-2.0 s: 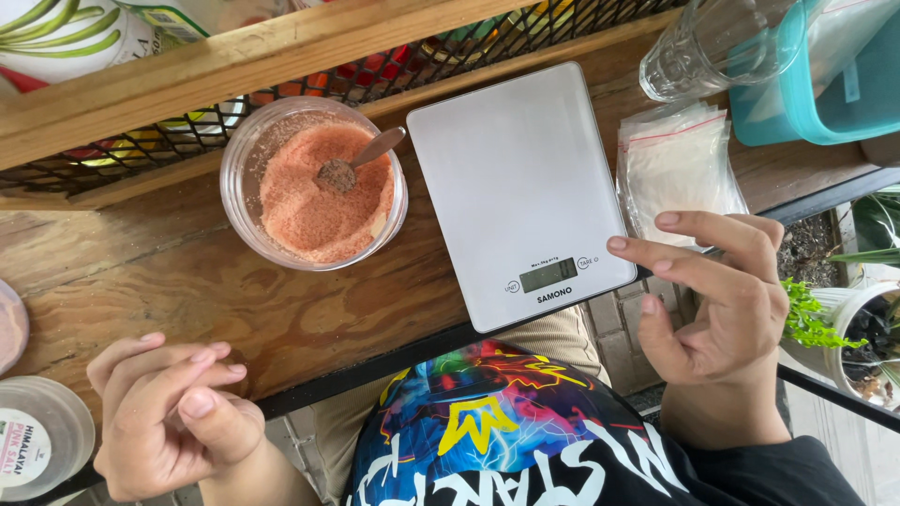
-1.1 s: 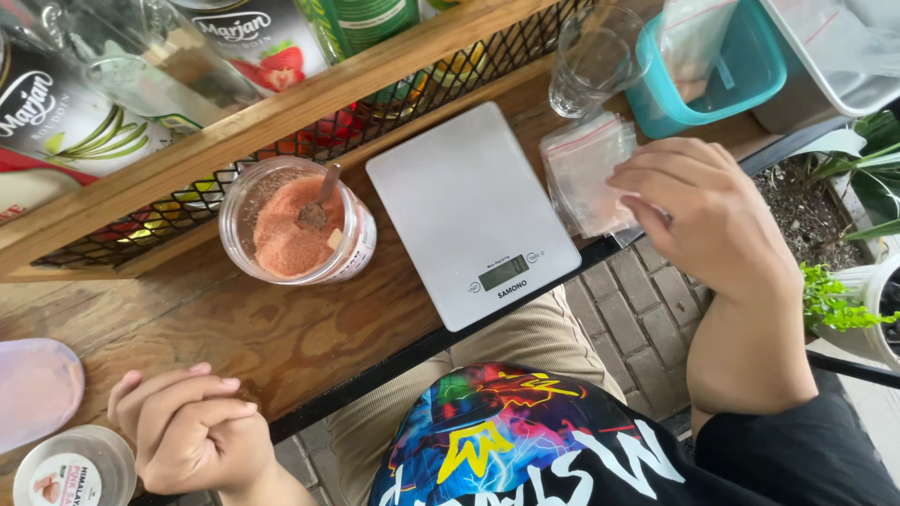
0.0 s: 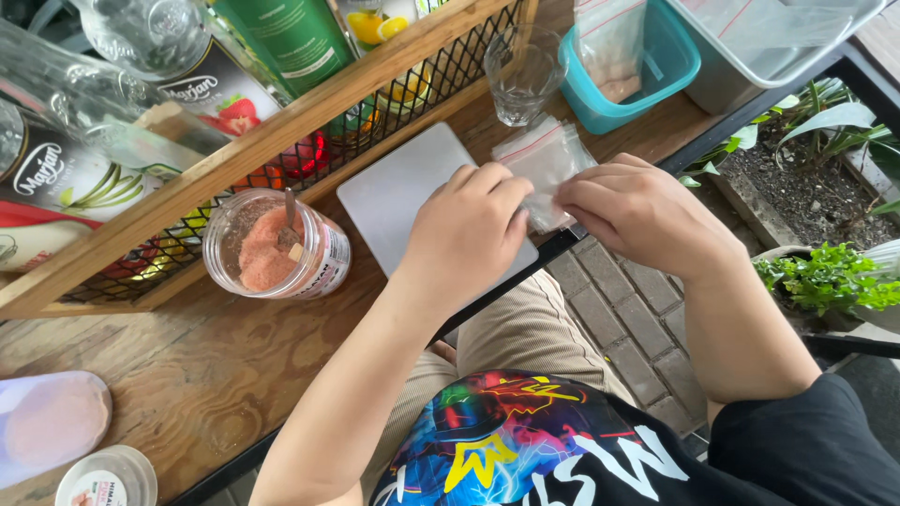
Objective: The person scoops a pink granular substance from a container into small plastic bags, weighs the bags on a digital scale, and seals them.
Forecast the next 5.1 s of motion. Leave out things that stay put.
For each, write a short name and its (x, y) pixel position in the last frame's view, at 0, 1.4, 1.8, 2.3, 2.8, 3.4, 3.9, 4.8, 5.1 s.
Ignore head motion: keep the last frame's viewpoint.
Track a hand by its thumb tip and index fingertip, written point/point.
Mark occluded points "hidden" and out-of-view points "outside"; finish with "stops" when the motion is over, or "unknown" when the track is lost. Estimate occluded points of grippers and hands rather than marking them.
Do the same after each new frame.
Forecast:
small clear zip bag: (546, 171) (550, 167) (462, 219) (367, 282) (324, 384) (314, 375) (110, 329) (180, 309) (180, 307)
left hand: (517, 212)/(523, 192) (562, 154)/(583, 172) (478, 209)/(489, 237) (396, 296)/(372, 302) (360, 425)/(375, 326) (303, 385)/(355, 313) outside/(131, 261) (62, 324)/(198, 240) (63, 318)/(198, 238)
right hand: (562, 208)/(566, 207) (569, 214)/(567, 212) (482, 224)/(476, 201) (360, 296)/(374, 294) (341, 420)/(357, 406) (323, 421)/(327, 396) (285, 205)/(279, 166) (263, 211)/(261, 215) (268, 195)/(255, 197)

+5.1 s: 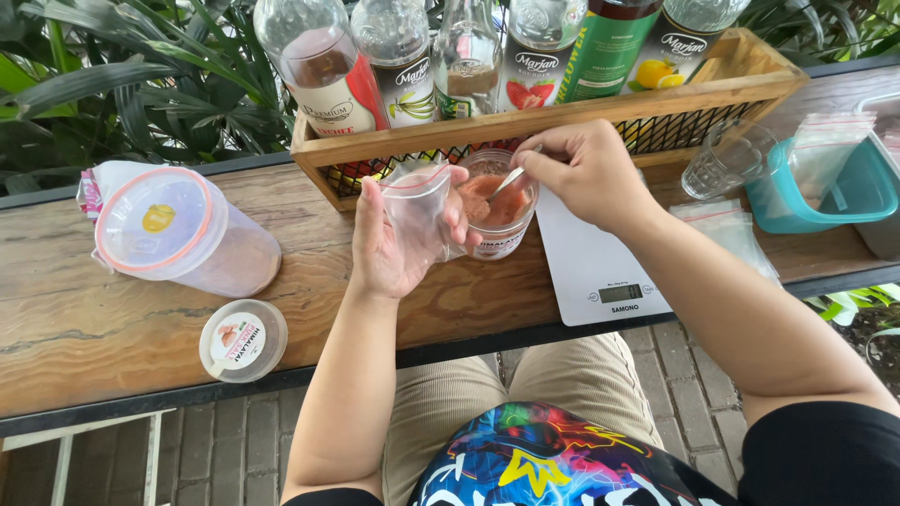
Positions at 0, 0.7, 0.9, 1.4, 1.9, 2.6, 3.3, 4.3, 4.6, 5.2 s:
small metal spoon: (508, 181) (547, 128) (520, 119) (482, 174) (514, 178) (519, 180) (526, 110) (511, 185) stops
small clear zip bag: (419, 214) (450, 233) (449, 235) (449, 238) (435, 233) (440, 230) (443, 230) (439, 202) (500, 218) (556, 211)
left hand: (361, 180)/(464, 170) (402, 185)/(499, 200) (403, 186)/(501, 201) (403, 192)/(496, 206) (386, 193)/(479, 193) (391, 186)/(485, 187) (396, 188)/(484, 195) (378, 177)/(492, 155) (431, 233)/(577, 167) (531, 202)/(535, 210)
right hand: (523, 162)/(509, 160) (583, 93)/(568, 104) (553, 75)/(536, 90) (498, 150)/(489, 159) (516, 163)/(516, 164) (543, 150)/(530, 147) (564, 69)/(547, 80) (525, 161)/(532, 151) (512, 269)/(522, 261) (564, 230)/(564, 222)

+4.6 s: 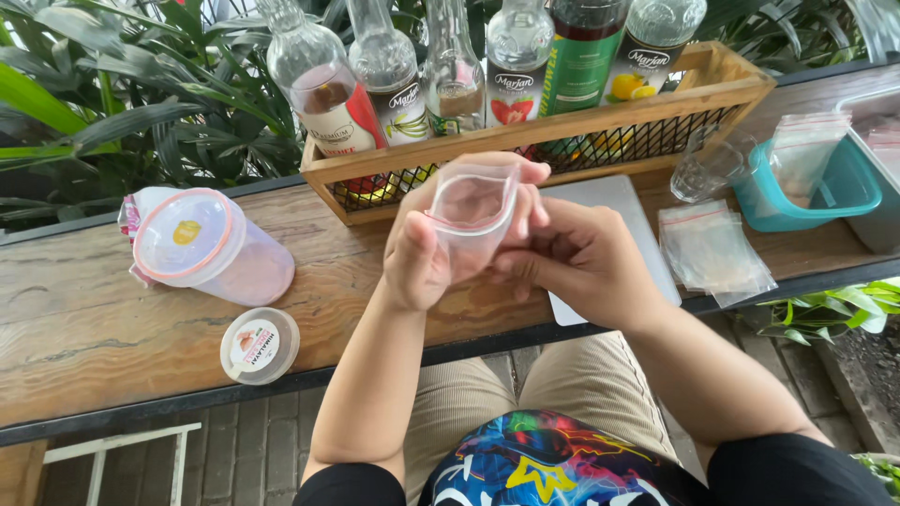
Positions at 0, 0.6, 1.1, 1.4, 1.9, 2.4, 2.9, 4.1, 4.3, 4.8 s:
small clear zip bag: (474, 218) (531, 213) (562, 242) (607, 248) (616, 238) (604, 220) (604, 220) (593, 227) (596, 228) (628, 248)
left hand: (405, 227)/(535, 171) (503, 204)/(509, 213) (546, 223)/(544, 223) (597, 240)/(595, 243) (600, 218)/(598, 221) (588, 244)/(577, 206) (509, 317)/(512, 311) (510, 308)/(515, 305) (515, 307)/(518, 304) (610, 243)/(608, 230)
right hand: (493, 267)/(502, 259) (543, 232)/(544, 225) (579, 207)/(580, 214) (631, 217)/(631, 223) (635, 209)/(636, 215) (643, 206)/(658, 182) (722, 291)/(718, 302) (593, 204)/(596, 190) (601, 205)/(607, 196) (640, 236)/(641, 235)

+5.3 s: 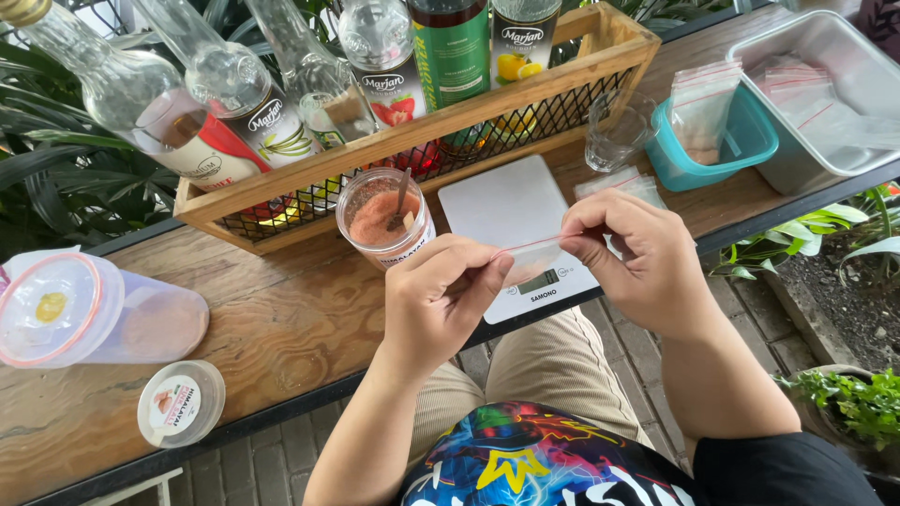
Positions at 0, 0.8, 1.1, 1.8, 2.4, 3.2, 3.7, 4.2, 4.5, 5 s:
small clear zip bag: (533, 261) (543, 250) (552, 247) (656, 202) (733, 113) (713, 127) (707, 119) stops
left hand: (508, 252)/(508, 264) (531, 231)/(534, 244) (533, 228)/(536, 241) (647, 178)/(634, 200) (725, 85)/(704, 96) (678, 100)/(689, 97) (720, 220)/(690, 205) (446, 367)/(446, 356) (446, 373)/(446, 359) (446, 355)/(445, 346)
right hand: (563, 226)/(566, 241) (544, 230)/(550, 239) (559, 223)/(566, 233) (621, 221)/(632, 189) (741, 121)/(744, 115) (724, 106)/(734, 86) (713, 178)/(735, 186) (577, 365)/(590, 368) (535, 368)/(554, 369) (521, 337)/(533, 336)

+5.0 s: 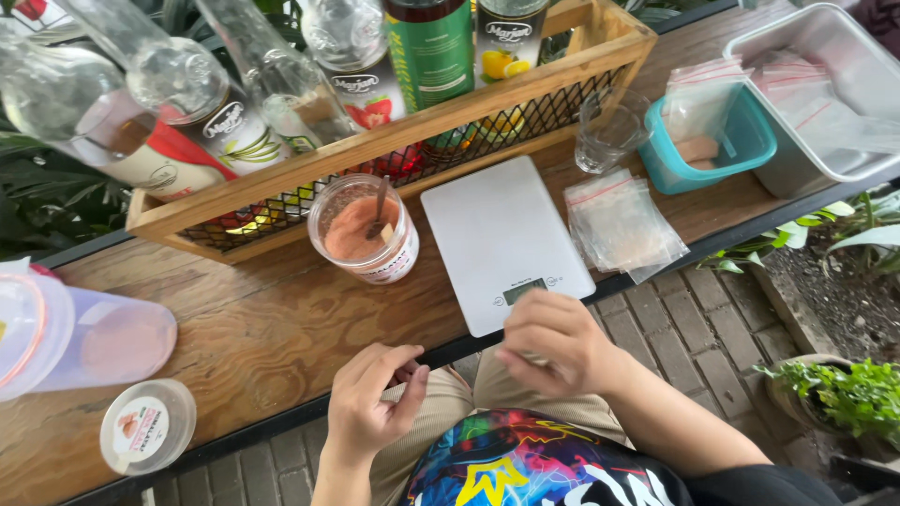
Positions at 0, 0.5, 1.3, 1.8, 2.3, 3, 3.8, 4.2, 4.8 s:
small clear zip bag: (619, 221) (601, 217) (547, 289) (441, 324) (420, 330) (424, 316) (425, 360) (397, 371) (400, 366)
left hand: (423, 367)/(422, 357) (419, 361)/(420, 353) (477, 358)/(456, 305) (450, 297)/(449, 295) (426, 314)/(423, 294) (422, 339)/(416, 335) (435, 402)/(430, 307) (389, 379)/(438, 338) (378, 368)/(449, 319)
right hand: (501, 350)/(514, 347) (595, 209)/(633, 174) (575, 269)/(570, 271) (448, 297)/(445, 304) (440, 314)/(443, 308) (435, 299)/(444, 285) (444, 347)/(424, 355) (406, 365)/(407, 368) (407, 345)/(419, 356)

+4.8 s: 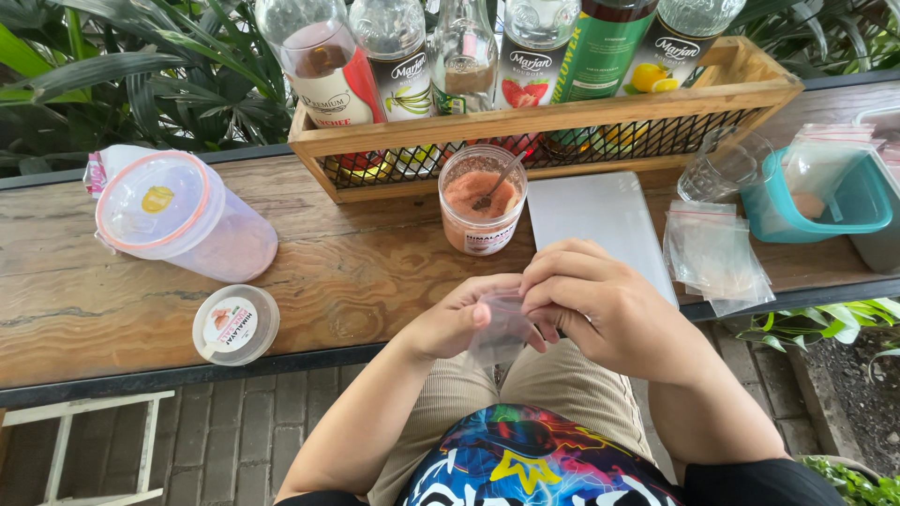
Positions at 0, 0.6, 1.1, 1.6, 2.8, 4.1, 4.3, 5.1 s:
small metal spoon: (495, 187) (495, 187) (495, 187) (495, 187) (500, 182) (490, 190) (491, 186) (535, 162)
small clear zip bag: (502, 326) (496, 314) (496, 337) (484, 312) (412, 236) (411, 230) (413, 231) (413, 192)
left hand: (485, 321)/(550, 298) (486, 282)/(548, 281) (504, 312)/(525, 320) (479, 294)/(535, 296) (390, 206)/(458, 201) (379, 200)/(454, 193) (381, 201)/(455, 193) (369, 157)/(451, 155)
right hand: (527, 304)/(533, 318) (519, 307)/(513, 298) (519, 330)/(541, 348) (522, 288)/(531, 265) (491, 175)/(506, 177) (489, 172)/(483, 175) (493, 163)/(486, 163) (557, 136)/(547, 142)

